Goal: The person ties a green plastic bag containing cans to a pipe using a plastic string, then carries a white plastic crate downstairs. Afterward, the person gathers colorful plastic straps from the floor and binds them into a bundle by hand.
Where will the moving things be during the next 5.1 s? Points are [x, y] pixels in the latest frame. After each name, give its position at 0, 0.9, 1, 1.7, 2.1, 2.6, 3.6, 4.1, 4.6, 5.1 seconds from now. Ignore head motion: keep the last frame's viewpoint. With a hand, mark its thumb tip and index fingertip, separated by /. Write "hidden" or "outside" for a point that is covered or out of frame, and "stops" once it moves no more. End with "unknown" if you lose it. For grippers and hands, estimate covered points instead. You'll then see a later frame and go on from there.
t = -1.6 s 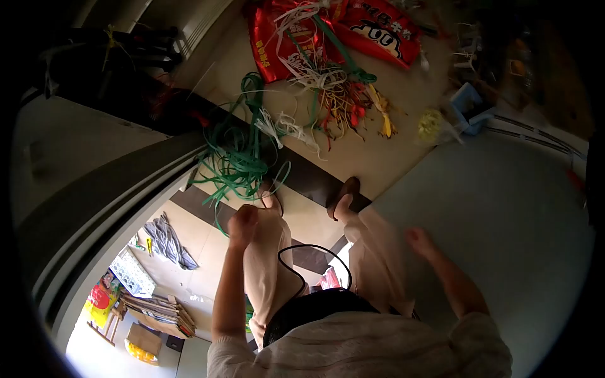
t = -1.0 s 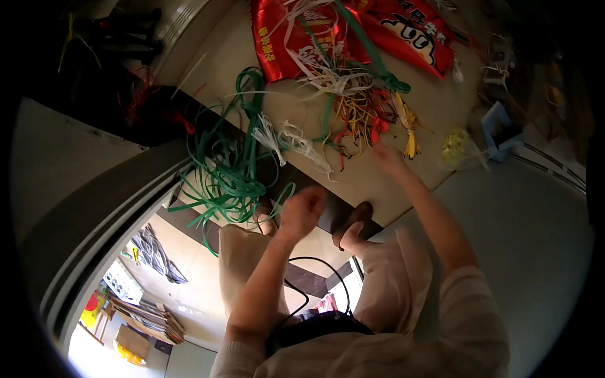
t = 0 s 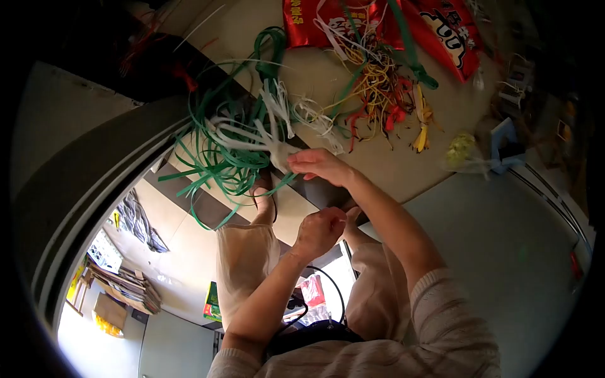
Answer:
yellow, red and brown cord bundle: [380, 90] [380, 90] [380, 90] [380, 90] [380, 90] [380, 85] [370, 101] [360, 96] [393, 101] [406, 97]
bunch of flat white plastic straps: [253, 137] [246, 118] stops
long green plastic strap: [344, 94] [344, 94] [344, 94] [323, 91] [301, 110] [308, 100] stops
left hand: [341, 222]/[342, 216] [323, 176]/[323, 171] [318, 162]/[318, 158] [308, 115]/[304, 114] [269, 98]/[263, 87] [368, 77]/[360, 69] [353, 118]/[352, 117] [339, 117]/[337, 102] [360, 107]/[360, 95] [416, 121]/[417, 100]
right hand: [297, 166]/[291, 163] [350, 171]/[348, 153] [363, 154]/[362, 144] [415, 117]/[414, 110] [421, 120]/[419, 113] [423, 134]/[421, 127] [375, 114]/[370, 102] [355, 102]/[360, 89] [418, 101]/[416, 94] [432, 115]/[429, 102]

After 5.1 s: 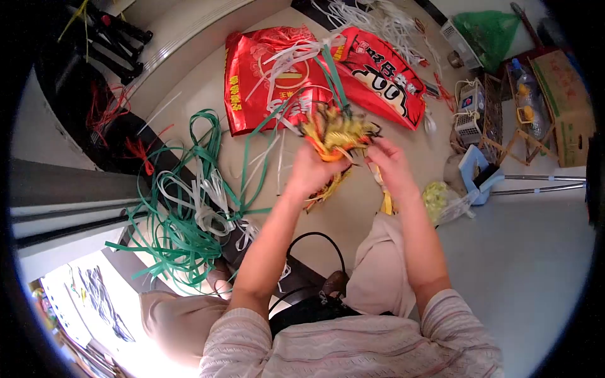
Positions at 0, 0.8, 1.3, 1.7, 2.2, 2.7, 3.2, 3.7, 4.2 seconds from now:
yellow, red and brown cord bundle: [336, 142] [371, 169] [407, 188] [423, 202] [420, 207] [398, 183] [406, 174] [425, 174] [398, 197]
short brown cord: hidden [311, 147] [311, 147] [311, 147] [317, 170] [371, 170] [397, 164] [399, 159] [380, 206]
left hand: [350, 160]/[345, 137] [371, 191]/[370, 182] [370, 229]/[367, 213] [335, 190]/[335, 177] [327, 189]/[327, 189] [384, 181]/[387, 175] [391, 176]/[385, 173] [386, 161]/[389, 155] [347, 232]/[346, 227]
right hand: [370, 151]/[364, 141] [369, 180]/[364, 171] [440, 151]/[435, 132] [486, 193]/[484, 178] [453, 182]/[444, 171] [405, 163]/[396, 157] [398, 166]/[397, 155] [405, 162]/[402, 157] [403, 191]/[394, 187]

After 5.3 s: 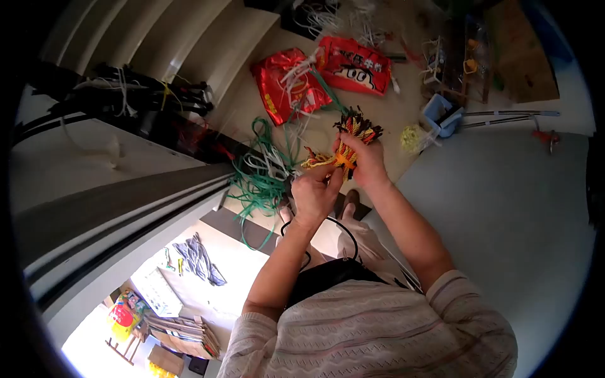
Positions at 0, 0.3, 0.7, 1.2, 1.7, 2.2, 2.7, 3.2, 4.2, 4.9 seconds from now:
yellow, red and brown cord bundle: [347, 149] [349, 144] [348, 157] [365, 152] [366, 157] [359, 168] [351, 173] [351, 165] [350, 165] [351, 160]
short brown cord: [330, 170] [330, 158] hidden hidden hidden hidden [330, 154] [334, 152] hidden hidden
left hand: [337, 171]/[333, 168] [334, 177]/[333, 177] [339, 174]/[340, 175] [349, 176]/[344, 169] [348, 185]/[345, 178] [345, 193]/[341, 185] [341, 194]/[336, 187] [344, 187]/[338, 179] [339, 186]/[336, 178] [335, 189]/[334, 176]
right hand: [346, 135]/[343, 135] [345, 126]/[343, 124] [345, 128]/[346, 119] [361, 128]/[363, 121] [363, 130]/[360, 126] [352, 143]/[348, 133] [339, 147]/[334, 140] [342, 139]/[341, 136] [340, 141]/[336, 133] [343, 136]/[338, 124]

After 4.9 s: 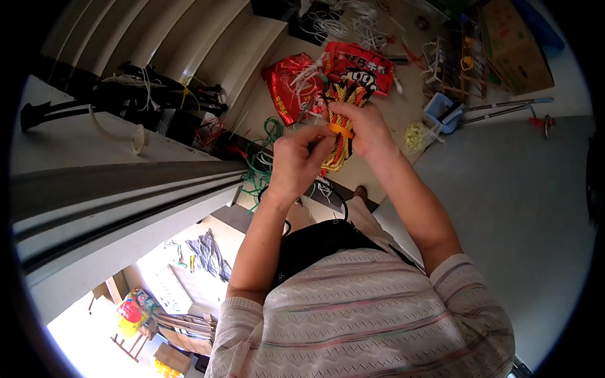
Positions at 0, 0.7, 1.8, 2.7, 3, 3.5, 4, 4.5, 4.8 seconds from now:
yellow, red and brown cord bundle: [342, 125] [338, 141] [341, 125] [329, 127] [330, 125] [334, 138] [340, 136] [347, 127] [345, 127]
left hand: [329, 143]/[328, 134] [332, 150]/[336, 139] [327, 116]/[325, 109] [318, 126]/[324, 117] [333, 134]/[336, 122] [337, 154]/[337, 146] [321, 134]/[327, 137] [337, 142]/[338, 135] [336, 146]/[335, 140]
right hand: [334, 105]/[331, 97] [327, 120]/[323, 113] [357, 112]/[352, 106] [348, 127]/[347, 115] [346, 131]/[347, 115] [346, 145]/[348, 136] [354, 135]/[360, 128] [352, 139]/[359, 133] [352, 140]/[356, 136]

